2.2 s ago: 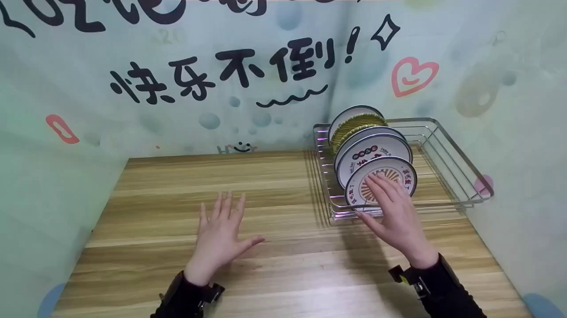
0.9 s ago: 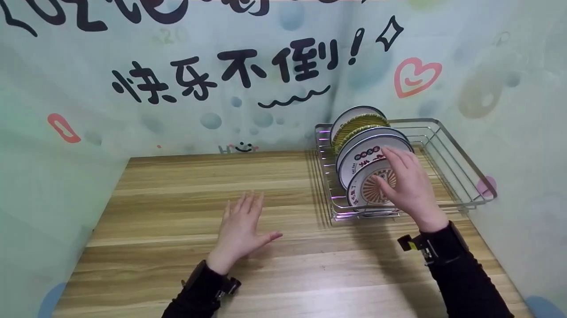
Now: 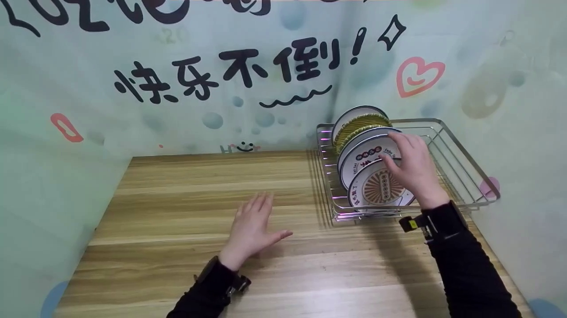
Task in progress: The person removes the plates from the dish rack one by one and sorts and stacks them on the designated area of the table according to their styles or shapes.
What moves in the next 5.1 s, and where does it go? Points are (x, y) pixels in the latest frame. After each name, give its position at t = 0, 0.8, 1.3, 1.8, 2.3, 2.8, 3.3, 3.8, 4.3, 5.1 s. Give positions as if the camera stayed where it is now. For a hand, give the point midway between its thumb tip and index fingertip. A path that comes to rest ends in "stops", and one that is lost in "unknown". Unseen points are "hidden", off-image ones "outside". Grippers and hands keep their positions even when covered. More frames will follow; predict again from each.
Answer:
white plate with red Chinese characters: (370, 157) (370, 157) (370, 157) (371, 157) (371, 158) (370, 155) (367, 151) (362, 145) (358, 136) (341, 140)
left hand: (280, 205) (294, 205) unknown
right hand: (384, 138) (384, 132) (386, 132) (385, 132) (384, 133) (385, 126) (387, 117) (389, 112) (390, 102) (374, 106)

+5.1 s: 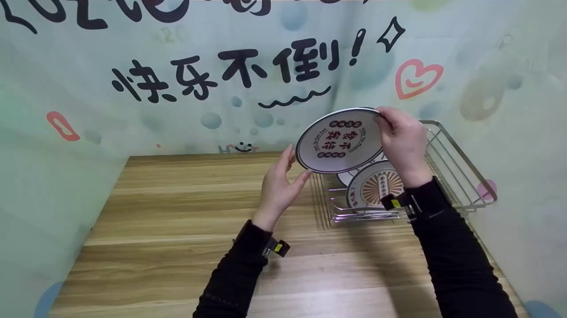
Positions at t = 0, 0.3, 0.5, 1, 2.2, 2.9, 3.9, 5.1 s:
white plate with red Chinese characters: (340, 140) (335, 144) (332, 147) (327, 151) (306, 156) (283, 162) (254, 172) (218, 185)
left hand: (300, 152) (297, 149) (296, 151) (288, 152) (265, 151) (245, 156) (218, 170) (184, 188)
right hand: (373, 107) (368, 111) (365, 113) (362, 120) (344, 136) (348, 145) (361, 151) (386, 137)

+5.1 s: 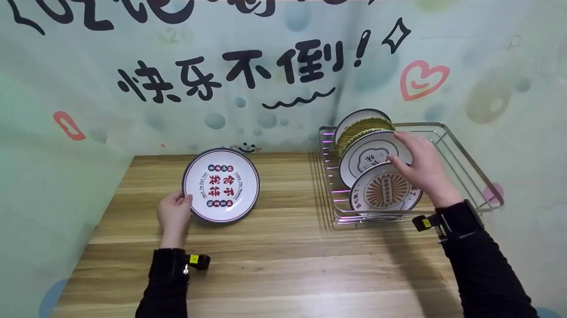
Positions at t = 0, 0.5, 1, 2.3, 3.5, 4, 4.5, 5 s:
white plate with red Chinese characters: (221, 185) (211, 189) (207, 190) (204, 196) stops
left hand: (187, 188) (179, 191) (174, 195) (171, 202) (167, 191) (176, 192) (187, 190) (203, 188)
right hand: (391, 139) (395, 134) (398, 132) (392, 127) (388, 128) stops

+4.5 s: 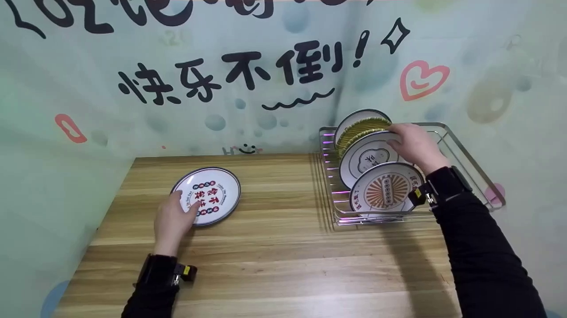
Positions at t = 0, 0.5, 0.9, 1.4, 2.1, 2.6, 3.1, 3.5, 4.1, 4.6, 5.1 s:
white plate with black cloud emblem: (375, 159) (375, 159) (374, 160) (375, 161) (373, 156) (371, 151) (366, 145) (362, 141) (355, 138) (345, 139) (336, 143)
left hand: (187, 192) (203, 190) (212, 189) (224, 188) (238, 187) (251, 186) (259, 184) (263, 182) (268, 180) (272, 174) (272, 169)
right hand: (387, 130) (387, 130) (387, 131) (388, 133) (391, 127) (392, 121) (392, 117) (390, 113) (385, 110) (376, 110) (367, 115)

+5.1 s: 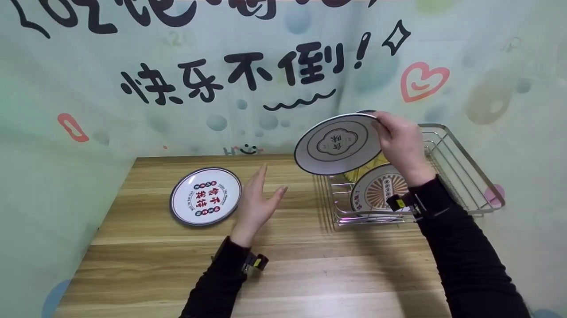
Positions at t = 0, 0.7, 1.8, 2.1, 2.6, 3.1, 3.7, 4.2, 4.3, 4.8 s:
white plate with black cloud emblem: (338, 143) (323, 154) (312, 163) (306, 164) (294, 163) (280, 164) (266, 167) (256, 170) (253, 171) (242, 175)
left hand: (274, 169) (278, 162) (273, 168) (268, 169) (256, 172) (244, 172) (232, 176) (222, 179) (219, 180) (208, 185)
right hand: (369, 115) (354, 124) (342, 131) (339, 134) (336, 139) (343, 143) (354, 146) (364, 149) (366, 149) (375, 153)

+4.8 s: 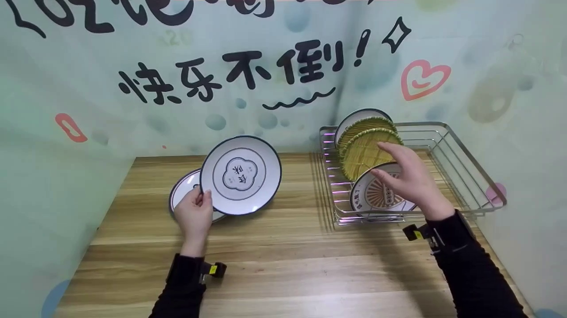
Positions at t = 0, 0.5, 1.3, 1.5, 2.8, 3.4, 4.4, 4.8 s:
white plate with black cloud emblem: (241, 175) (231, 180) (214, 183) (211, 184) (202, 195) stops
left hand: (207, 185) (199, 190) (183, 193) (180, 194) (172, 204) (172, 206) (179, 209) (180, 203)
right hand: (375, 152) (385, 154) (398, 155) (401, 155) (405, 158) (403, 158) (398, 159) (397, 159)

